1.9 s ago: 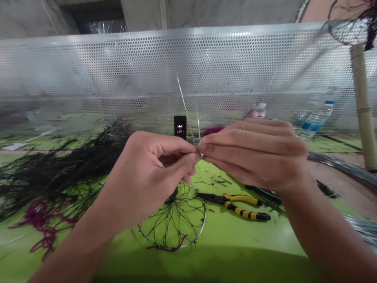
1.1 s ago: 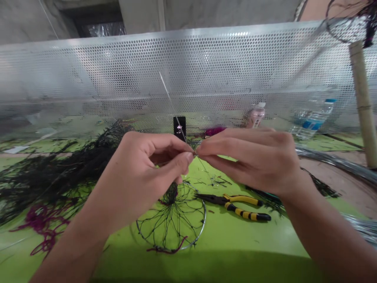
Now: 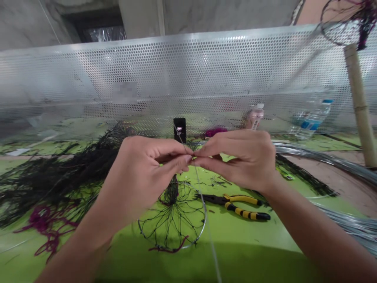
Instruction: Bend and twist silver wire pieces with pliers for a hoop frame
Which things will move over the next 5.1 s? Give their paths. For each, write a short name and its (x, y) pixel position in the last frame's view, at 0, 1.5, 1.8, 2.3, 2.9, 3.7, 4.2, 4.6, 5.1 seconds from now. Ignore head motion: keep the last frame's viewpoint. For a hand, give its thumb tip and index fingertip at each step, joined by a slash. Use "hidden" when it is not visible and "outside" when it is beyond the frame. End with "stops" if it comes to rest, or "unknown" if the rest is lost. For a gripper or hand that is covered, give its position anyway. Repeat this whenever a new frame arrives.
silver wire pieces: (193, 157) (200, 148) (199, 149) (194, 146) (188, 152) (196, 154) (191, 151) (194, 156) (194, 152)
left hand: (194, 158)/(194, 165) (192, 151)/(197, 152) (192, 152)/(196, 157) (189, 149)/(190, 149) (183, 158)/(178, 174) (194, 159)/(194, 164) (186, 152)/(186, 161) (188, 159)/(191, 166) (191, 158)/(194, 164)
right hand: (193, 158)/(199, 161) (204, 154)/(206, 152) (200, 151)/(202, 152) (202, 151)/(196, 146) (203, 161)/(189, 156) (202, 156)/(196, 154) (203, 150)/(191, 147) (200, 165)/(197, 159) (191, 157)/(197, 162)

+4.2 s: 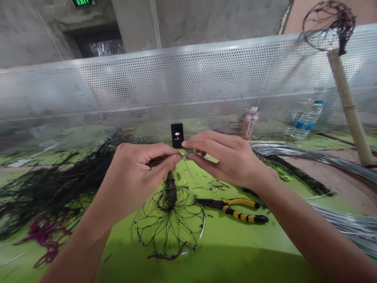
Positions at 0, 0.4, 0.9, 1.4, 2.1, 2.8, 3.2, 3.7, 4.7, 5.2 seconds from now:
silver wire pieces: (184, 157) (186, 162) (186, 158) (191, 159) (189, 158) (184, 168) (185, 168) (187, 166) (186, 166) (189, 165)
left hand: (179, 159)/(180, 167) (180, 165)/(184, 171) (183, 164)/(186, 170) (184, 164)/(188, 168) (185, 164)/(188, 166) (183, 171)/(183, 173) (184, 174)/(187, 176) (185, 171)/(186, 175) (186, 173)/(183, 190) (187, 173)/(184, 186)
right hand: (195, 156)/(183, 154) (191, 171)/(188, 165) (183, 163)/(190, 167) (194, 162)/(193, 168) (197, 156)/(195, 160) (186, 176)/(186, 168) (187, 174)/(186, 171) (190, 169)/(189, 171) unknown

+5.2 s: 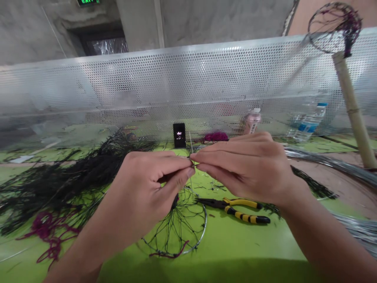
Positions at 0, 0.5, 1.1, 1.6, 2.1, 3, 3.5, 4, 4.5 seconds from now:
silver wire pieces: (194, 164) (194, 163) (189, 165) (187, 165) (189, 168) (185, 168) (188, 164) (191, 159) (192, 156)
left hand: (193, 171)/(189, 184) (187, 167)/(183, 181) (187, 170)/(180, 188) (188, 171)/(178, 189) (187, 170)/(176, 188) unknown
right hand: (201, 168)/(193, 169) (202, 166)/(190, 166) (200, 170)/(196, 165) (196, 172)/(191, 168) (201, 176)/(193, 172) (188, 170)/(189, 172) (186, 163)/(192, 169) (194, 162)/(192, 163) (194, 154)/(195, 165)

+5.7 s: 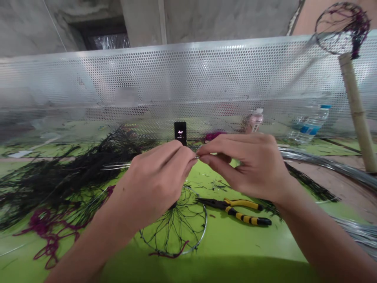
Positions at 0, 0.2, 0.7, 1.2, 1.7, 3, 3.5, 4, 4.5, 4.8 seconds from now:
silver wire pieces: (197, 157) (198, 160) (202, 158) (203, 158) (196, 168) (192, 172) (192, 167) (198, 170) (197, 169) (203, 168)
left hand: (189, 158)/(187, 167) (190, 161)/(192, 168) (187, 160)/(189, 164) (182, 162)/(185, 170) (183, 169)/(188, 177) (185, 170)/(182, 183) (188, 169)/(189, 179) (193, 176)/(192, 186) (191, 178)/(181, 197) (194, 173)/(193, 192)
right hand: (203, 157)/(199, 161) (201, 163)/(204, 171) (211, 153)/(216, 163) (226, 151)/(232, 165) (202, 174)/(214, 180) (197, 177)/(196, 173) (191, 175)/(197, 177) (192, 168)/(204, 179) (199, 169)/(199, 176) (200, 166)/(207, 172)

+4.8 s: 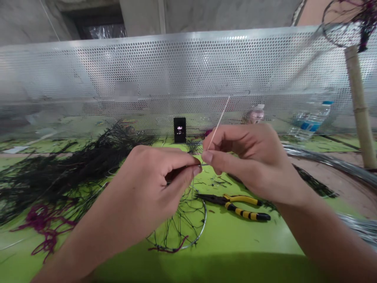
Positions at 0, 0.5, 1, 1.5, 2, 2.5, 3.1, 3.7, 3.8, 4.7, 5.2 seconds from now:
silver wire pieces: (203, 164) (202, 168) (197, 165) (199, 164) (201, 155) (202, 157) (195, 163) (195, 160) (195, 158) (203, 159) (197, 153)
left hand: (194, 169)/(192, 188) (194, 170)/(192, 188) (192, 170)/(190, 186) (193, 166)/(192, 179) (193, 161)/(189, 174) (195, 160)/(192, 170) (188, 164)/(186, 180) (190, 160)/(192, 169) (190, 160)/(190, 170) (191, 157)/(188, 173) (190, 158)/(188, 166)
right hand: (200, 161)/(208, 167) (198, 162)/(206, 168) (205, 163)/(201, 176) (205, 164)/(199, 176) (210, 158)/(207, 157) (207, 155)/(206, 167) (203, 171)/(203, 170) (196, 163)/(199, 164) (195, 165)/(199, 165) (195, 156)/(207, 170) (206, 151)/(199, 150)

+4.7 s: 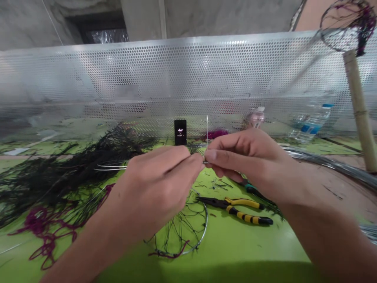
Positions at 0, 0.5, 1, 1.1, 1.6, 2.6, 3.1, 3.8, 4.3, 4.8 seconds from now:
silver wire pieces: (205, 162) (200, 157) (199, 158) (201, 158) (204, 159) (205, 162) (206, 161) (201, 162) (200, 163) (191, 161)
left hand: (194, 161)/(190, 177) (192, 161)/(190, 170) (189, 163)/(185, 173) (188, 162)/(186, 171) (189, 163)/(190, 169) (198, 163)/(197, 171) (188, 158)/(198, 168) (195, 165)/(199, 165) (197, 165)/(198, 169) (188, 164)/(187, 179)
right hand: (197, 160)/(210, 174) (208, 155)/(201, 154) (204, 158)/(202, 159) (207, 159)/(203, 157) (212, 158)/(207, 160) (212, 162)/(211, 171) (211, 162)/(204, 160) (206, 165)/(202, 169) (210, 166)/(205, 171) (199, 168)/(196, 165)

